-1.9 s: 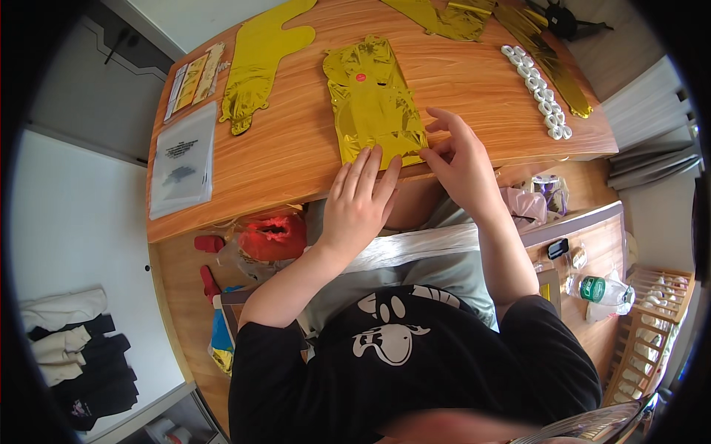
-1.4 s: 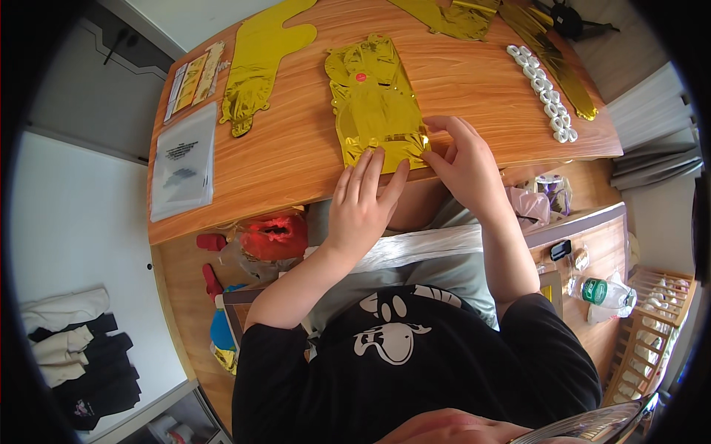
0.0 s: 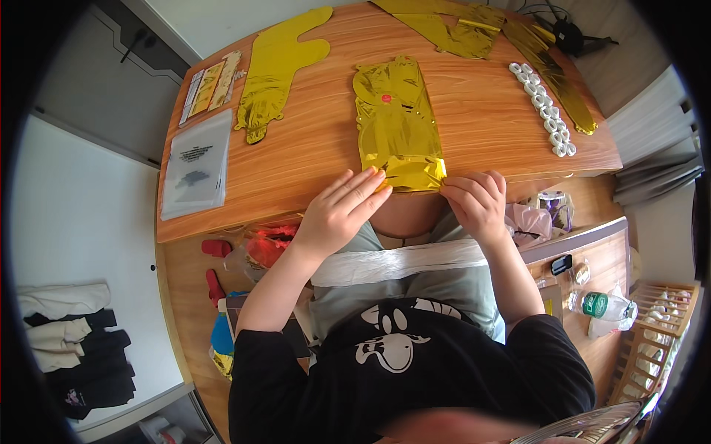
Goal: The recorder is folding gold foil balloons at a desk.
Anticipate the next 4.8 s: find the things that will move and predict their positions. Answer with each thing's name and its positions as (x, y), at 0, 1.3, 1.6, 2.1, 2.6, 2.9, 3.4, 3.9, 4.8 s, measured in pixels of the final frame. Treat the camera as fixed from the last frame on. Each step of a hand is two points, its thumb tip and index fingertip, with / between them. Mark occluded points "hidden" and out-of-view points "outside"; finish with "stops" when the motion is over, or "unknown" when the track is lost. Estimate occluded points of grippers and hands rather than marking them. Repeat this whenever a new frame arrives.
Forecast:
gold foil balloon with a red sticker: (398, 124) (400, 133) (400, 133) (402, 137) (401, 142) (400, 142) (399, 141) (400, 141) (395, 114)
left hand: (372, 205)/(386, 191) (386, 213)/(388, 156) (385, 209)/(383, 138) (379, 206)/(383, 134) (363, 202)/(383, 139) (367, 200)/(382, 146) (361, 195)/(380, 145) (366, 187)/(378, 145) (367, 155)/(363, 150)
right hand: (449, 193)/(446, 187) (444, 205)/(447, 148) (441, 206)/(430, 135) (434, 189)/(421, 136) (447, 173)/(427, 133) (444, 173)/(425, 130) (438, 179)/(425, 128) (440, 171)/(420, 142) (436, 149)/(428, 133)

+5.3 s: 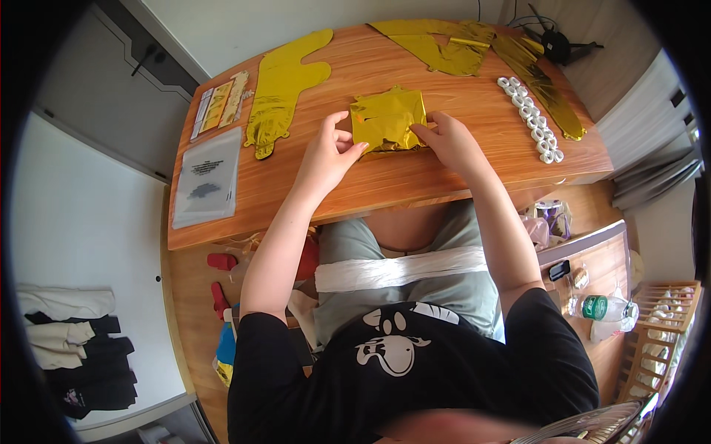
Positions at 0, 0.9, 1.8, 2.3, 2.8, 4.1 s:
left hand: (364, 145)/(345, 117) (366, 124)/(357, 106) (399, 152)/(400, 112) unknown
right hand: (414, 126)/(423, 123) (408, 128)/(427, 109) (420, 140)/(432, 117) (423, 147)/(436, 129) (419, 145)/(415, 107) unknown

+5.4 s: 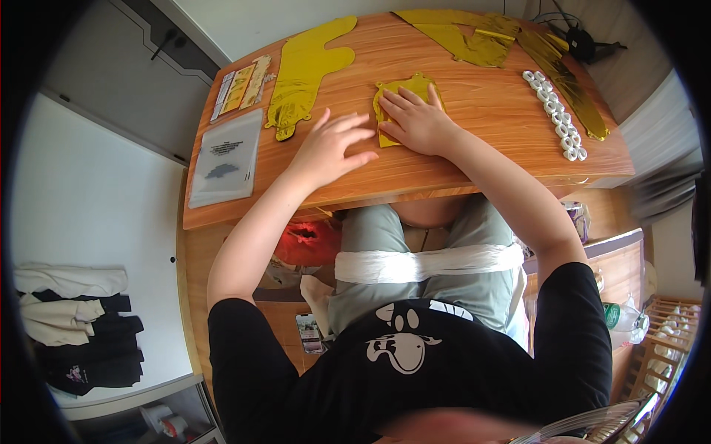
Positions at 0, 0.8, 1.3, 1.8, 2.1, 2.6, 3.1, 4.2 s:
left hand: (372, 159)/(370, 126) (356, 166)/(376, 147) (367, 179)/(380, 151) (359, 109)/(367, 99) (364, 117)/(369, 102) (376, 132)/(369, 104) (396, 104)/(391, 75) unknown

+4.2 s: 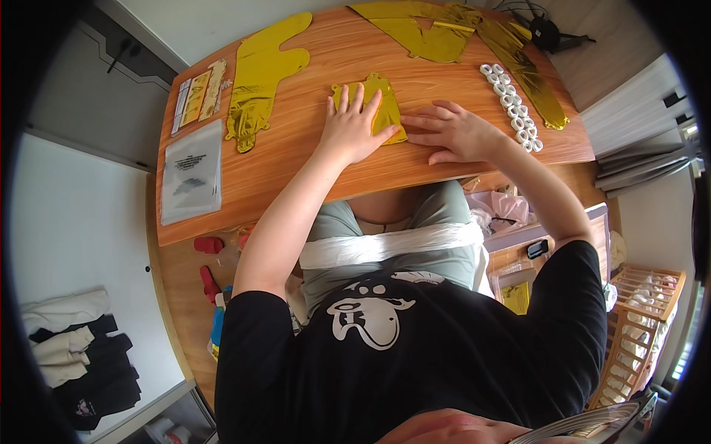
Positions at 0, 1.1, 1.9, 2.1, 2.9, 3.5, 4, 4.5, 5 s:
gold foil balloon with a red sticker: hidden (371, 112) (366, 114) (366, 115) (367, 114) (366, 113) (364, 123) (362, 158) (365, 156)
right hand: (429, 160)/(410, 135) (403, 124)/(391, 99) (403, 140)/(389, 97) (406, 144)/(390, 97) (392, 106)/(391, 98) (407, 140)/(390, 96) (403, 148)/(391, 106) (408, 193)/(391, 143) (404, 177)/(393, 170)

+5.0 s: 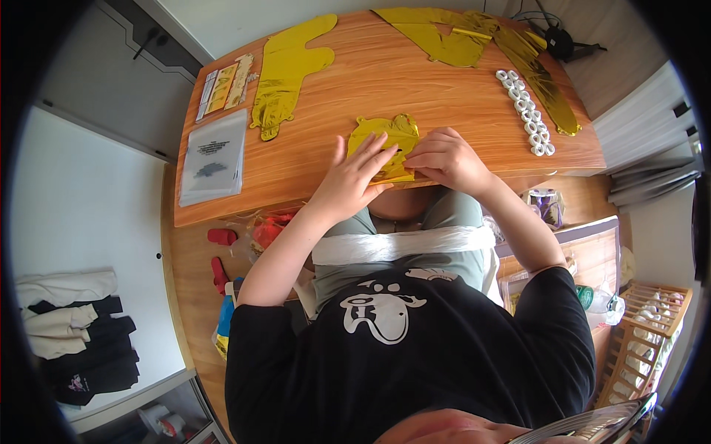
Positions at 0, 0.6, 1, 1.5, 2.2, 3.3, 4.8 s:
left hand: (388, 186)/(392, 148) (377, 119)/(370, 111) (379, 115)/(383, 100) (394, 128)/(403, 106) (393, 128)/(401, 109) unknown
right hand: (421, 172)/(411, 164) (411, 131)/(407, 104) (409, 126)/(409, 100) (419, 127)/(412, 118) (412, 126)/(405, 118) (417, 128)/(408, 122) (423, 146)/(408, 131)

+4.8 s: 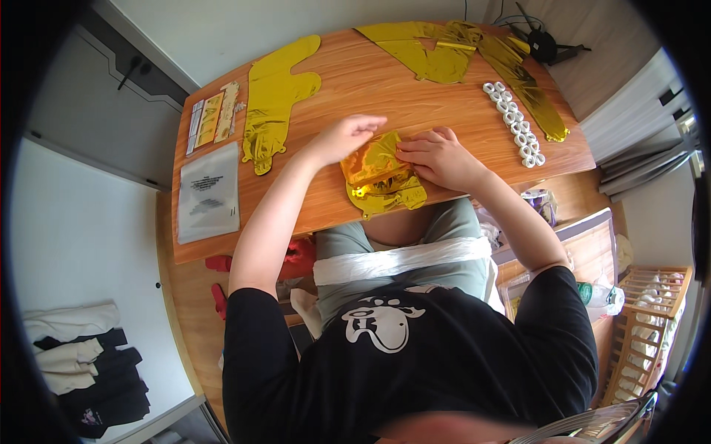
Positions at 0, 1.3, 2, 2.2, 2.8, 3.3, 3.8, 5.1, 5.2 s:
gold foil balloon with a red sticker: (383, 173) (387, 177) (385, 175) (382, 172) (382, 174) (389, 189) (391, 190) stops
left hand: (374, 130)/(386, 119) (396, 170)/(399, 135) (388, 155)/(399, 136) (385, 148)/(397, 130) (373, 166)/(389, 147) (384, 187)/(387, 153) (385, 187)/(401, 156) (386, 181)/(401, 154) (386, 181)/(402, 153)
right hand: (416, 168)/(401, 154) (421, 171)/(408, 163) (402, 160)/(400, 154) (396, 159)/(394, 152) (395, 161)/(396, 151) (407, 176)/(401, 164) (411, 186)/(418, 175) (419, 204)/(421, 192) (417, 200)/(419, 189)

